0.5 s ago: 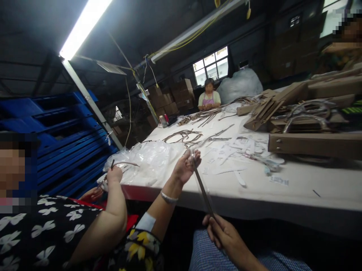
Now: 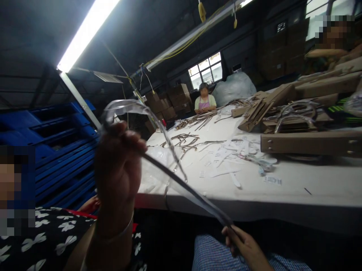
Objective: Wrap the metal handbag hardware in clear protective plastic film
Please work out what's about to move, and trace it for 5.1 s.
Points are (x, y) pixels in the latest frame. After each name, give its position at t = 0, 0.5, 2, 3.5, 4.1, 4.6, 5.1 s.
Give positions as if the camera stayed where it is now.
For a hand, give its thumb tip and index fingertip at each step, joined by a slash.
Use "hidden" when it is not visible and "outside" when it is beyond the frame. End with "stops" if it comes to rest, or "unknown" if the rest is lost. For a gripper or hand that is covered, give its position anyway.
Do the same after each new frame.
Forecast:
brown strap with gold clasp in clear sleeve: (133, 147) (210, 259) (196, 245) (185, 240) (189, 224) (179, 244) (181, 261)
left hand: (126, 145)/(119, 136) (179, 250)/(180, 244) (190, 252)/(198, 241) outside/(178, 249) (204, 253)/(214, 262) (176, 240)/(185, 256) outside/(193, 249)
right hand: (226, 227)/(221, 235) (221, 212)/(212, 207) (204, 244)/(205, 266) (210, 243)/outside (201, 198)/(199, 190) (202, 257)/(203, 259) (194, 257)/(198, 267)

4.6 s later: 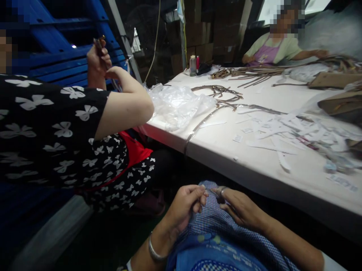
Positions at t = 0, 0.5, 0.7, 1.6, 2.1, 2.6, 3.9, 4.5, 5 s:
brown strap with gold clasp in clear sleeve: (218, 193) (214, 204) (213, 197) (208, 191) (221, 186) (222, 186) (226, 175) (226, 204) (237, 185)
left hand: (205, 185)/(208, 198) (209, 209)/(213, 195) (208, 198)/(214, 192) (197, 181)/(200, 191) (219, 202)/(223, 200) (211, 196)/(215, 209) (218, 202)/(221, 216) (213, 204)/(220, 191) (221, 183)/(225, 181)
right hand: (220, 204)/(218, 204) (215, 202)/(218, 210) (219, 195)/(214, 205) (216, 204)/(217, 209) (232, 184)/(219, 187) (222, 201)/(217, 192) (225, 188)/(217, 176) (230, 201)/(229, 219) (258, 193)/(235, 181)

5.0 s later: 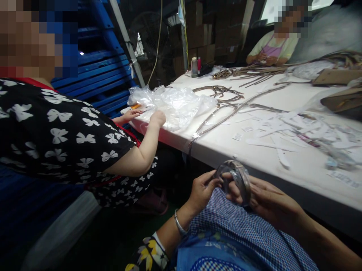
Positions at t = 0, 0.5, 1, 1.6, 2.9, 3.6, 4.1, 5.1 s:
brown strap with gold clasp in clear sleeve: (234, 179) (238, 165) (231, 179) (235, 170) (232, 143) (235, 130) (245, 131) (248, 138)
white paper strip: hidden hidden hidden (269, 141) (263, 139) (257, 132) (265, 144) (265, 146)
left hand: (219, 179)/(224, 177) (229, 187)/(233, 198) (219, 179)/(228, 195) (231, 179)/(229, 168) (228, 147)/(234, 144) (238, 129)/(236, 134) (243, 135)/(245, 132) (244, 144)/(248, 130)
right hand: (251, 185)/(230, 175) (233, 177)/(226, 163) (229, 187)/(221, 176) (236, 178)/(228, 161) (268, 143)/(263, 141) (261, 142)/(252, 145) (247, 137)/(238, 137) (252, 140)/(245, 144)

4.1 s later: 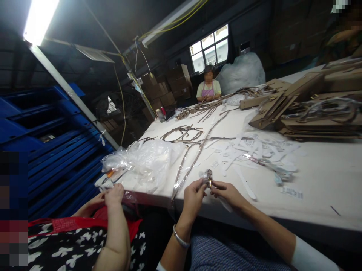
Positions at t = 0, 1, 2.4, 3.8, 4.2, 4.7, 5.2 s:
brown strap with gold clasp in clear sleeve: (208, 180) (213, 185) (209, 187) (207, 187) (212, 188) (244, 171) hidden
white paper strip: (221, 199) (222, 200) (213, 187) hidden (213, 186) (243, 168) hidden
left hand: (207, 185)/(209, 179) (213, 191)/(210, 176) (211, 189)/(213, 185) (208, 184)/(206, 179) (209, 184)/(206, 179) (188, 186)/(189, 182) (179, 193)/(179, 189)
right hand: (210, 187)/(206, 185) (215, 188)/(214, 191) (217, 182)/(217, 187) (209, 188)/(206, 188) (214, 193)/(212, 178) (232, 193)/(223, 182) (235, 183)/(230, 178)

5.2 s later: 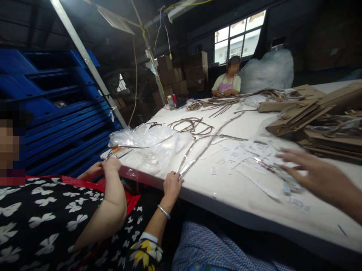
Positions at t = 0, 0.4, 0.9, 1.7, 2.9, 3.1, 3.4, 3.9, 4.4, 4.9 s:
brown strap in clear plastic sleeve: (189, 150) (189, 150) (189, 150) (193, 162) (182, 164) (183, 202) (174, 192) (182, 202) (183, 204) (201, 214)
brown strap in clear plastic sleeve: (206, 147) (209, 145) (211, 151) (226, 155) stops
left hand: (182, 180)/(182, 177) (185, 171)/(183, 172) (191, 180)/(191, 178) (192, 173)/(197, 177) unknown
right hand: (242, 182)/(238, 177) (228, 184)/(223, 182) (273, 173)/(272, 166) (204, 167)/(193, 171) (150, 141)/(137, 147) (162, 172)/(163, 179) (188, 189)/(179, 198) (200, 218)/(194, 224) (199, 222)/(196, 229) (202, 213)/(201, 224)

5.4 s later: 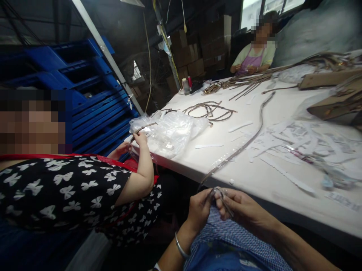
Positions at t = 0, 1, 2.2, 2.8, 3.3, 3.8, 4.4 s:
brown strap in clear plastic sleeve: (218, 196) (208, 196) (210, 198) (229, 175) (213, 196) (226, 170) (220, 189)
left hand: (213, 196)/(219, 193) (195, 189)/(197, 184) (199, 190)/(201, 185) (223, 207)/(231, 216) (201, 188)/(204, 187) (221, 199)/(227, 202) (211, 192)/(219, 209)
right hand: (222, 196)/(217, 199) (219, 197)/(221, 211) (220, 197)/(221, 212) (229, 178)/(220, 171) (221, 199)/(222, 212) (232, 171)/(217, 163) (222, 201)/(219, 200)

